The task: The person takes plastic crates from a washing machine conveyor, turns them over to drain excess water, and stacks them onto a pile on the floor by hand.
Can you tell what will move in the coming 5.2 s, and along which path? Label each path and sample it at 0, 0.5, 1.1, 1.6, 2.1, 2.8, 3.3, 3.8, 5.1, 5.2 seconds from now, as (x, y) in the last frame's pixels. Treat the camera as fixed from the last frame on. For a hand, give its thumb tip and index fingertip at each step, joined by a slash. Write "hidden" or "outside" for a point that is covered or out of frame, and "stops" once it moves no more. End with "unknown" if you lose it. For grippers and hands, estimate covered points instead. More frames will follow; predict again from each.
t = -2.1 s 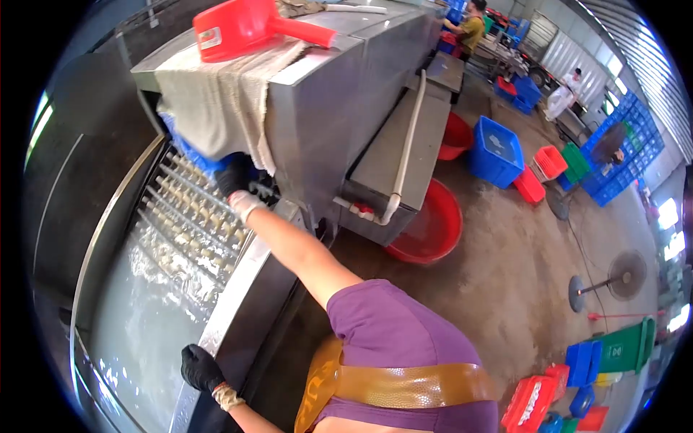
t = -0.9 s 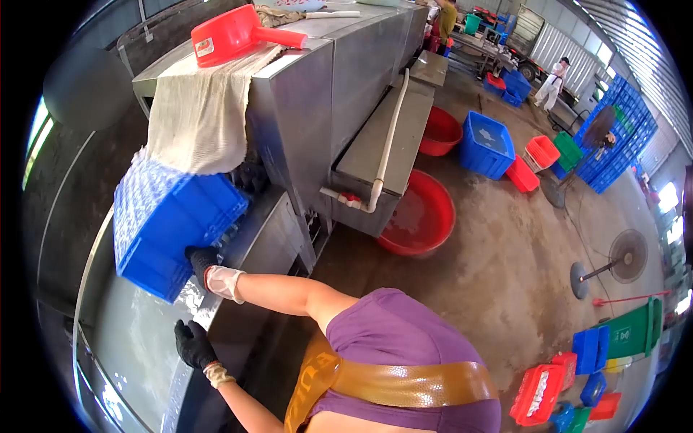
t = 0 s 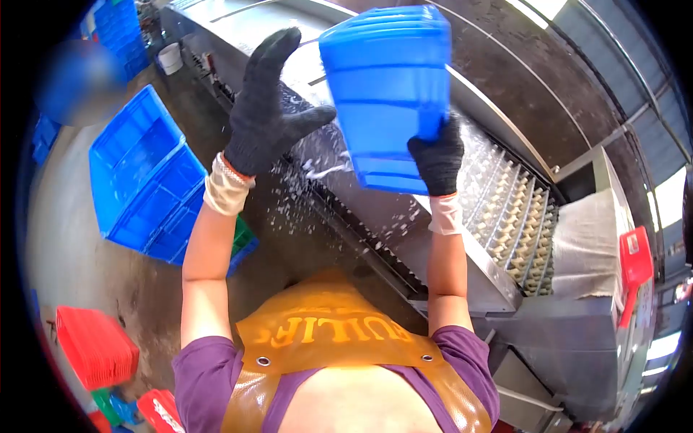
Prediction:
blue plastic crate: (388, 97) (310, 112) (195, 100) (115, 153) (125, 163) stops
blue plastic crate: hidden hidden hidden hidden (555, 268) (555, 268) (552, 222) (519, 189) (324, 128) (322, 129)
left hand: (328, 108)/(296, 34) (285, 181)/(236, 150) (154, 188)/(94, 172) (108, 220)/(89, 223) (117, 233)/(101, 237) (445, 212)/(448, 201) (458, 216)/(451, 212) (457, 217)/(450, 211) (302, 190)/(257, 143) (296, 191)/(253, 137)
right hand: (416, 136)/(435, 117) (357, 176)/(362, 135) (286, 168)/(312, 131) (161, 162)/(173, 117) (234, 218)/(230, 198) (525, 273)/(545, 285) (526, 240)/(537, 253) (524, 232)/(520, 224) (389, 179)/(432, 138) (415, 195)/(465, 171)

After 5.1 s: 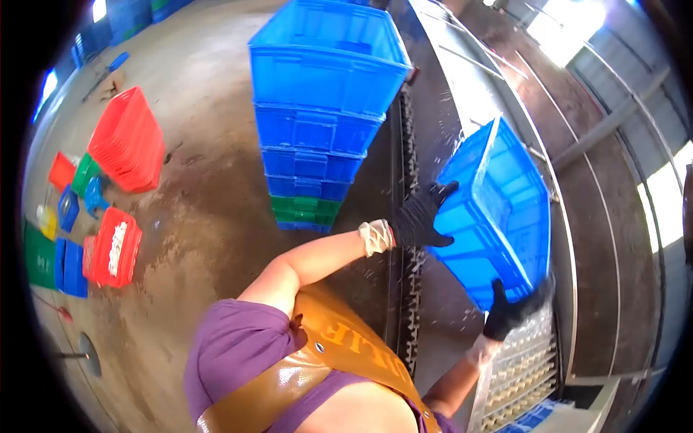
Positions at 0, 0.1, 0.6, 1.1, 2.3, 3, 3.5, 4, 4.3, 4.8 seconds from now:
blue plastic crate: (493, 216) (488, 215) (469, 73) (335, 10) (343, 20) stops
blue plastic crate: (528, 419) (528, 419) (528, 419) (528, 419) (534, 408) (546, 346) (547, 240) (478, 227) (522, 211) outside
left hand: (450, 239)/(453, 185) (451, 237)/(458, 182) (409, 82)/(381, 6) (280, 40)/(256, 26) (365, 256)/(371, 249) (341, 237)/(343, 232) (432, 219)/(444, 171) (441, 227)/(446, 173) (492, 219)/(512, 155) outside
right hand: (498, 280)/(542, 277) (497, 303)/(534, 313) (505, 170)/(534, 166) (378, 52)/(407, 37) (511, 415)/(510, 416) (517, 371)/(520, 362) (529, 292)/(551, 285) (502, 304)/(545, 323) (492, 289)/(515, 291) (520, 45)/(531, 38)

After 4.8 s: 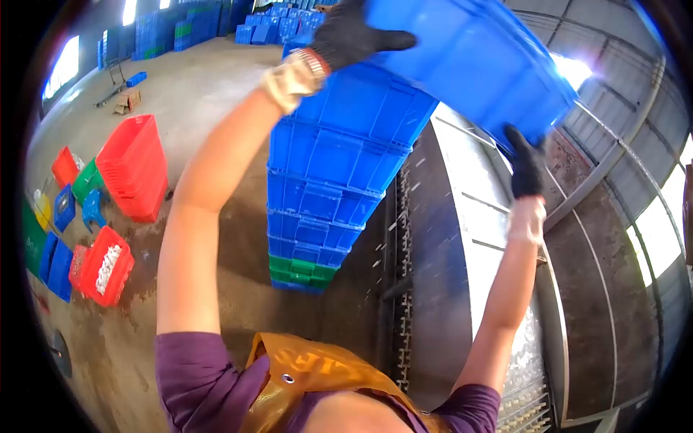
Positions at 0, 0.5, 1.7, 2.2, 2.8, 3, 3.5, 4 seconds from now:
blue plastic crate: (471, 60) (382, 29) hidden hidden hidden hidden (387, 20) (387, 20)
blue plastic crate: hidden hidden outside outside (521, 413) (528, 398) (538, 308) (503, 308)
left hand: (420, 40)/outside (310, 22)/(292, 26) (372, 352)/(377, 349) (368, 348)/(373, 347) (369, 345)/(373, 345) (371, 339)/(376, 339) (427, 299)/(442, 276) (424, 313)/(426, 274)
right hand: (510, 130)/(519, 120) (417, 71)/(449, 65) outside outside (499, 411)/(492, 424) (521, 405)/(509, 427) (522, 337)/(549, 338) (472, 353)/(491, 333)

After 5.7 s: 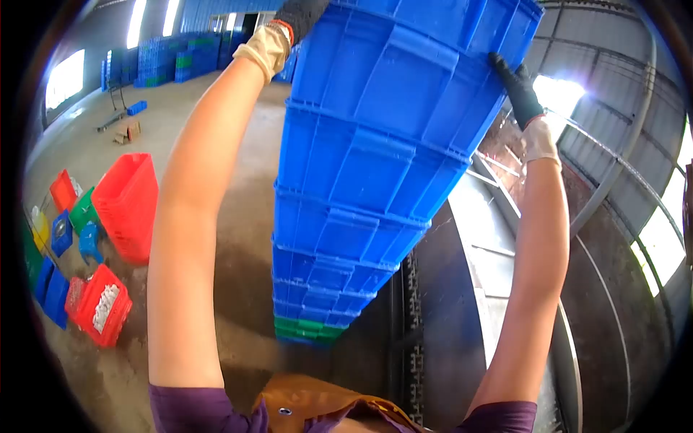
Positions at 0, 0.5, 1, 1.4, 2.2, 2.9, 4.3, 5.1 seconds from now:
blue plastic crate: (346, 229) (346, 229) (343, 258) (344, 225) (323, 177) (334, 183) (336, 185) (349, 180)
blue plastic crate: (368, 168) (368, 168) (387, 232) (388, 202) (337, 121) (346, 130) (346, 130) (367, 147)
blue plastic crate: (401, 84) (401, 84) (436, 191) (425, 168) (331, 69) (344, 80) (345, 79) hidden
stack of blue and green crates: (319, 298) (319, 298) (305, 303) (311, 273) (325, 241) (334, 239) (336, 236) (338, 249)

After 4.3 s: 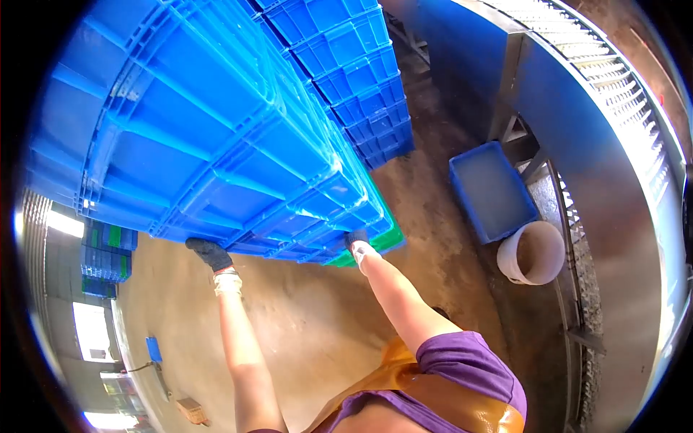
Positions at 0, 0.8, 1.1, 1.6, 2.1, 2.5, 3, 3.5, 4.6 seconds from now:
blue plastic crate: (265, 179) (273, 150) hidden hidden hidden hidden hidden hidden hidden
blue plastic crate: (179, 119) (238, 86) hidden hidden hidden hidden hidden hidden hidden
left hand: (189, 241)/(188, 236) (369, 274)/(363, 262) (479, 364)/(479, 354) (536, 401)/(538, 396) outside outside unknown
right hand: (343, 235)/(345, 231) (416, 295)/(418, 292) (501, 394)/(502, 393) outside outside outside outside unknown

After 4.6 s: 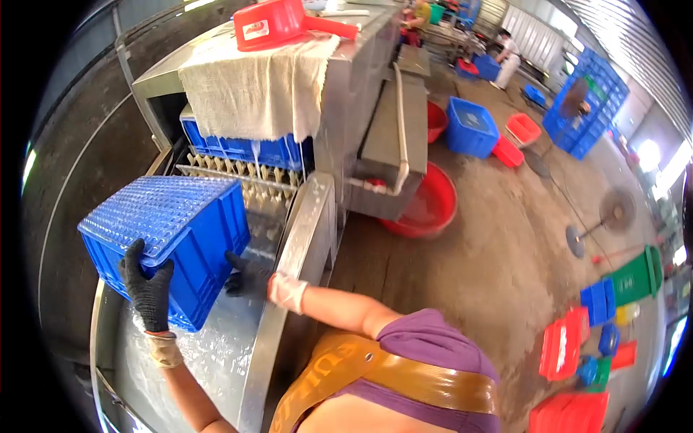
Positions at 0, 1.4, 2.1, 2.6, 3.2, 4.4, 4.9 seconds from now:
blue plastic crate: (168, 244) (339, 418) (369, 425) stops
blue plastic crate: (247, 141) (247, 141) (247, 141) (195, 140) (179, 154) outside outside
left hand: (162, 267)/(137, 244) (439, 379)/(441, 388) (407, 394)/(406, 401) (273, 344)/(261, 349) (290, 295)/(284, 299) (236, 431)/outside outside
right hand: (226, 257)/(222, 269) outside (367, 406)/(364, 420) (225, 168)/(229, 146) (216, 183)/(211, 188) (163, 406)/(135, 386) (243, 399)/(220, 404)

